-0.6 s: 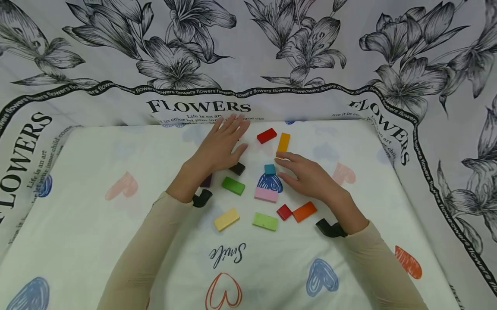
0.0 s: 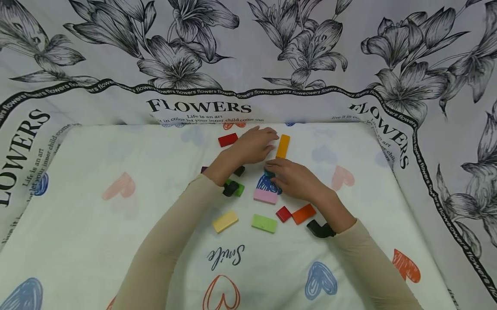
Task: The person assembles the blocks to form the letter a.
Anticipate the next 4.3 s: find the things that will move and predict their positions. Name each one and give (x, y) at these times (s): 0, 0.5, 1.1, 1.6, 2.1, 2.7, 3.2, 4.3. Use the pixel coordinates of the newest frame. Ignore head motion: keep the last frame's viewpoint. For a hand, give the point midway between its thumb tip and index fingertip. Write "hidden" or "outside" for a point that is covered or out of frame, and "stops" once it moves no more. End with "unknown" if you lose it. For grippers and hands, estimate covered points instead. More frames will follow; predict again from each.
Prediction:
small teal square block: (269, 172) (275, 170) (283, 166) (285, 164) stops
left hand: (271, 144) (281, 149) (278, 148) (279, 150) (278, 153) (279, 150) (260, 145) (261, 141)
right hand: (263, 176) (265, 179) (278, 169) (278, 166) (278, 165) (278, 162) (274, 162) (276, 157)

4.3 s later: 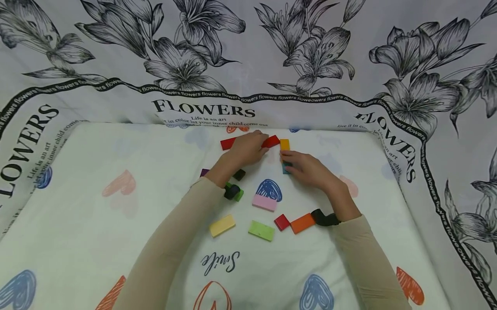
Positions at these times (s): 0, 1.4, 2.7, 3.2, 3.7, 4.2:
left hand: (264, 146) (264, 145) (265, 143) (235, 145) (225, 142) (227, 145)

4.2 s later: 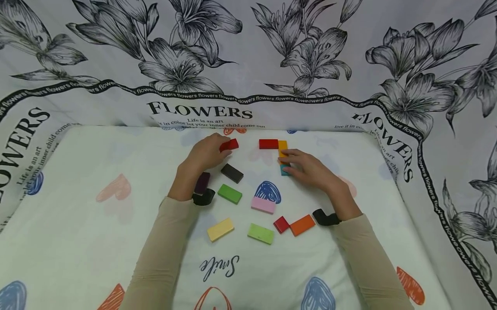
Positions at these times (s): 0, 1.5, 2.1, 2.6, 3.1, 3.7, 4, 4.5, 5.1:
red rectangular block: (229, 146) (232, 146) (245, 143) (249, 145) stops
left hand: (225, 147) (222, 147) (236, 145) (241, 146) (241, 146) (241, 146) (242, 146) (242, 143) (238, 156)

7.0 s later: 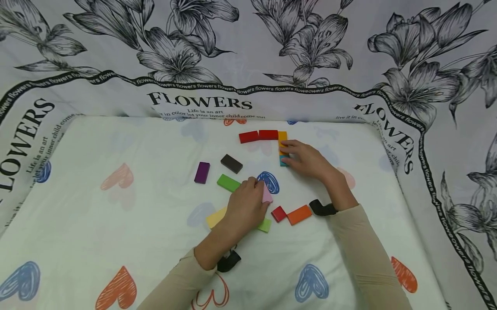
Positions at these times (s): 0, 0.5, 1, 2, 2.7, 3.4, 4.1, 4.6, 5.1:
pink rectangular block: (266, 194) (267, 194) (277, 189) (286, 180) (287, 178) stops
left hand: (261, 195) (261, 196) (272, 193) (281, 184) (280, 182) (281, 181) (280, 180) (263, 175) (233, 157)

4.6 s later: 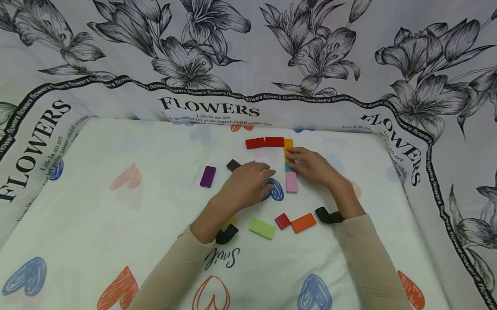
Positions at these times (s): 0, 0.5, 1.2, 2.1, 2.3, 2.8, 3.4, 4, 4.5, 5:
dark brown rectangular block: (234, 165) (234, 165) (237, 169) (241, 168) (247, 168) (264, 165) (272, 166) stops
left hand: (269, 182) (239, 162) (227, 166) (231, 168) (236, 169) (253, 166) (262, 168) (266, 169) stops

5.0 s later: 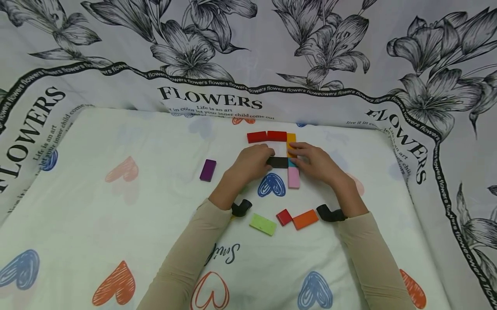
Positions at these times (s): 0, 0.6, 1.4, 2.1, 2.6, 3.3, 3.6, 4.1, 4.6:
purple rectangular block: (208, 170) (208, 170) (208, 170) (207, 170) (208, 169) (208, 170) (208, 169) (208, 169) (216, 161)
left hand: (268, 163) (263, 160) (201, 157) (197, 176) (199, 176) (199, 179) (198, 178) (197, 178) (206, 167)

